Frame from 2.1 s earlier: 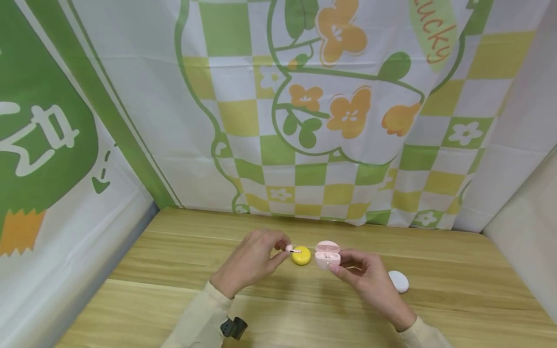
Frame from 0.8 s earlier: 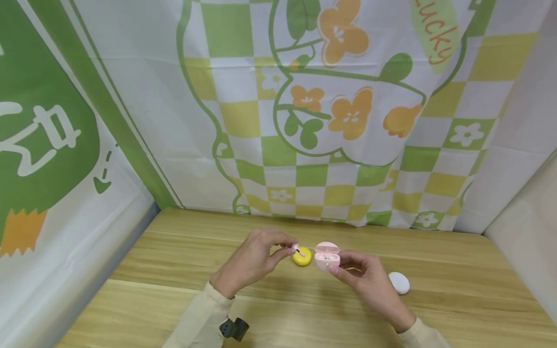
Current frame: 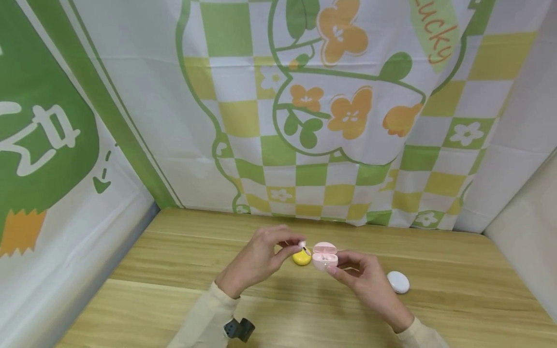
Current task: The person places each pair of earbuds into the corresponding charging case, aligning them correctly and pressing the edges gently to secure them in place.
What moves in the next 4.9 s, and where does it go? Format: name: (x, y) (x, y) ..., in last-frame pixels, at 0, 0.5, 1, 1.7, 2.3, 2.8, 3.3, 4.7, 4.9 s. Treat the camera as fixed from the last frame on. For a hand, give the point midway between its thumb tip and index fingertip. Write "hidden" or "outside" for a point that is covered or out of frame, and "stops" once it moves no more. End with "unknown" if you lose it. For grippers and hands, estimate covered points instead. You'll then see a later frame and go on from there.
pink earbud: (305, 247) (307, 246) (309, 245) (313, 248) (317, 252) (319, 254) stops
left hand: (295, 244) (298, 243) (301, 242) (304, 244) (308, 247) (311, 249) (313, 251) stops

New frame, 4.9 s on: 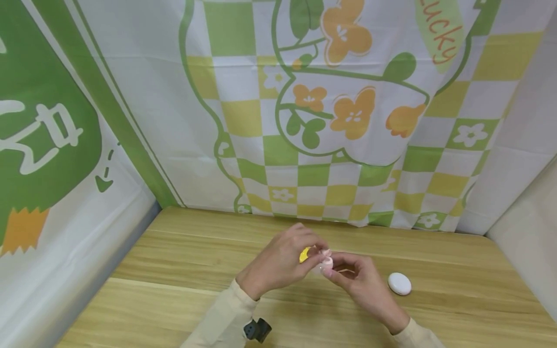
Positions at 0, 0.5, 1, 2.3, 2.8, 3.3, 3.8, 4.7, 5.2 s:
left hand: (319, 253) (318, 251) (317, 251) (311, 247) (291, 245) (273, 250) (264, 254) (257, 262) (266, 252)

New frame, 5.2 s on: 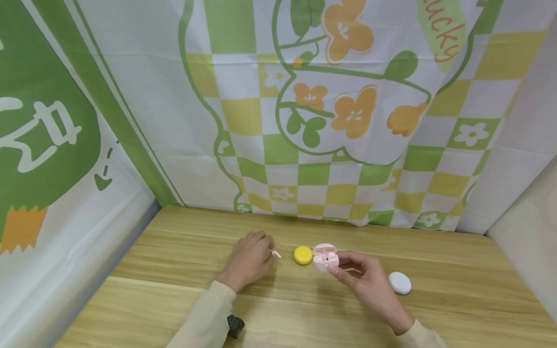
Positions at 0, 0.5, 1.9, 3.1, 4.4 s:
pink earbud: (275, 253) (290, 244) (310, 245) (319, 250) (325, 247)
left hand: (266, 252) (281, 243) (301, 244) (309, 248) (314, 244)

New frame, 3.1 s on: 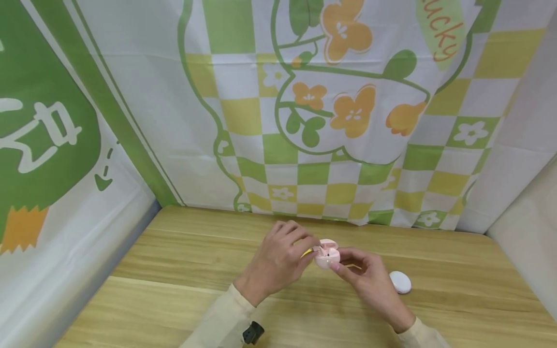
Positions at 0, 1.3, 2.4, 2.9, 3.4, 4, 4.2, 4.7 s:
left hand: (309, 247) (313, 243) (303, 233) (296, 233) (298, 234) (306, 238) stops

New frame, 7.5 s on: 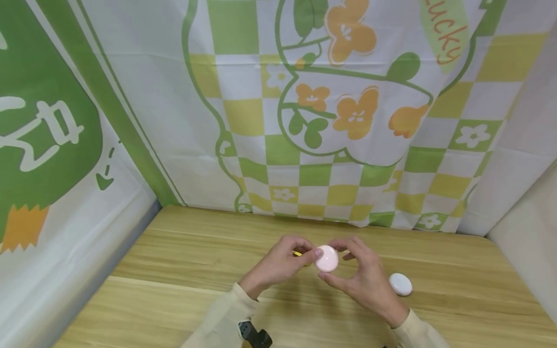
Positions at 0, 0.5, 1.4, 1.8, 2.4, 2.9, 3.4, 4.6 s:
left hand: (313, 254) (313, 254) (314, 255) (314, 255) (314, 253) (314, 254) (314, 252) (303, 249)

